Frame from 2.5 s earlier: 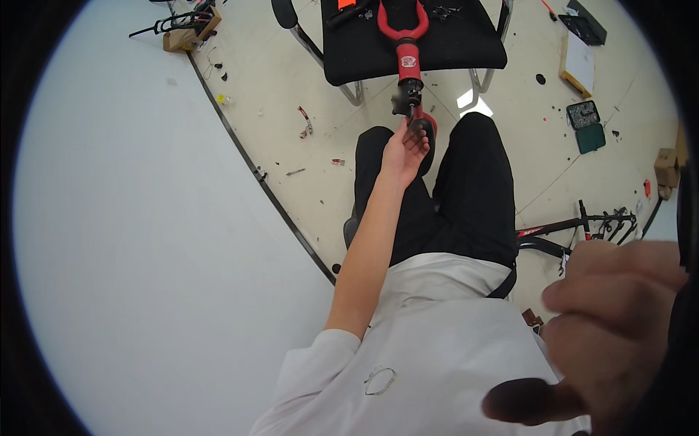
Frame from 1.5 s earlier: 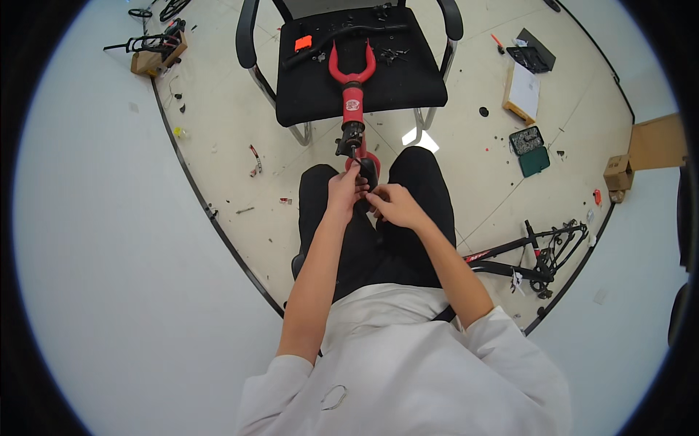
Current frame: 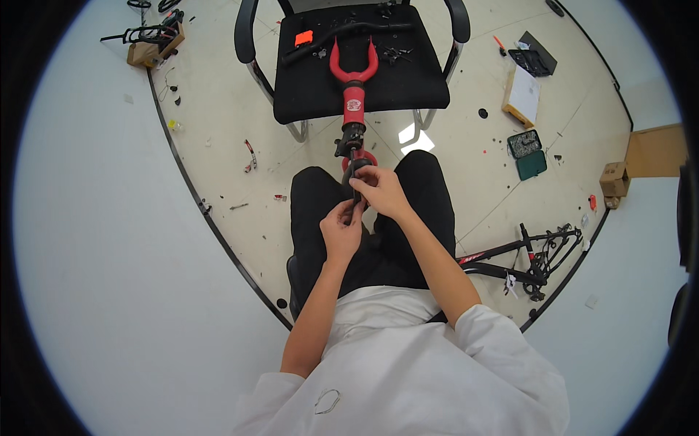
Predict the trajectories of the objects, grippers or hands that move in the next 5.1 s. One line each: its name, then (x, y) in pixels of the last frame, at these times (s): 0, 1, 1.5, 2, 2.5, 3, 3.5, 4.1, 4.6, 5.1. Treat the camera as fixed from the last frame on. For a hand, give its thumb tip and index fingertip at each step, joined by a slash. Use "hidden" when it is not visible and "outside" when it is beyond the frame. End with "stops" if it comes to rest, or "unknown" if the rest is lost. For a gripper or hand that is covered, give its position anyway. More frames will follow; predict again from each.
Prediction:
left hand: (360, 205)/(357, 202) (354, 199)/(353, 198) (342, 196)/(352, 199) (349, 199)/(350, 196) (352, 198)/(348, 196) (352, 200)/(350, 197) (350, 200)/(346, 194) (350, 200)/(346, 193) (357, 206)/(346, 194) (351, 204)/(343, 194)
right hand: (355, 183)/(357, 180) (349, 165)/(349, 168) (353, 162)/(344, 164) (358, 159)/(348, 161) (352, 162)/(350, 163) (355, 156)/(348, 156) (352, 157)/(347, 161) stops

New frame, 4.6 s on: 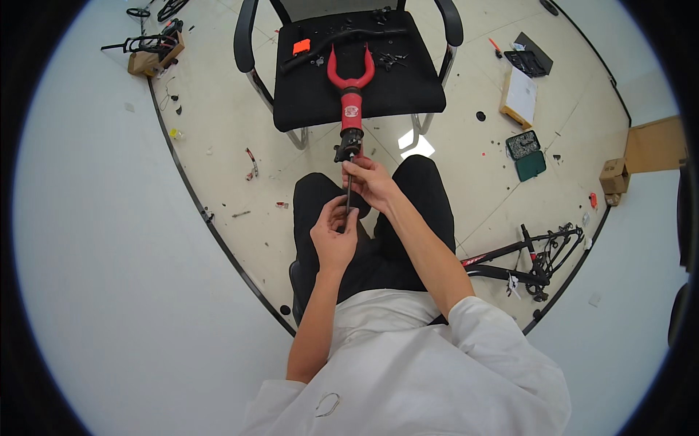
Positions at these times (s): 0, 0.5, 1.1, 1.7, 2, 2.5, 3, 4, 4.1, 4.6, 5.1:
left hand: (356, 210)/(346, 199) (350, 208)/(342, 199) (351, 208)/(347, 200) (348, 206)/(349, 200) (333, 204)/(344, 201) (355, 207)/(352, 203) (324, 204)/(343, 204) (344, 206)/(360, 208) (345, 206)/(361, 208) (345, 203)/(362, 205) (336, 205)/(356, 205)
right hand: (348, 163)/(344, 165) (352, 166)/(347, 169) (353, 165)/(344, 169) (352, 165)/(343, 168) (351, 166)/(346, 168) (348, 164)/(343, 166) (350, 162)/(347, 167) (356, 156)/(345, 159) (355, 156)/(345, 159) (358, 154)/(342, 157) (349, 152)/(343, 156)

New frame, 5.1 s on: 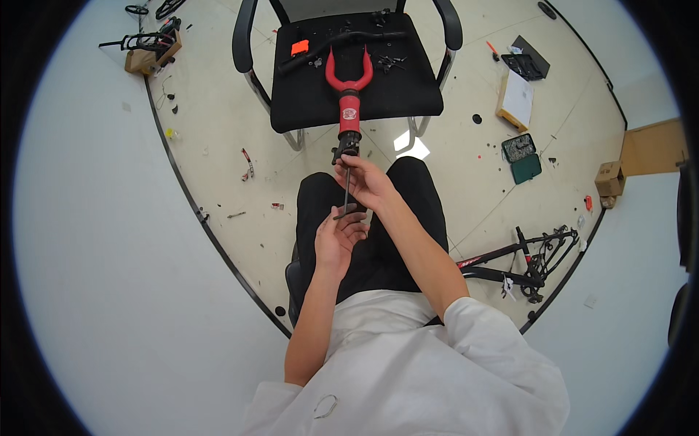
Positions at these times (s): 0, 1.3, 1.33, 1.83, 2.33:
black L-shaped hex key: (346, 193) (352, 208) (351, 210) (342, 207) hidden
left hand: (334, 208)/(354, 208) (345, 232)/(347, 232) (343, 233)/(346, 233) (335, 232)/(339, 231) unknown

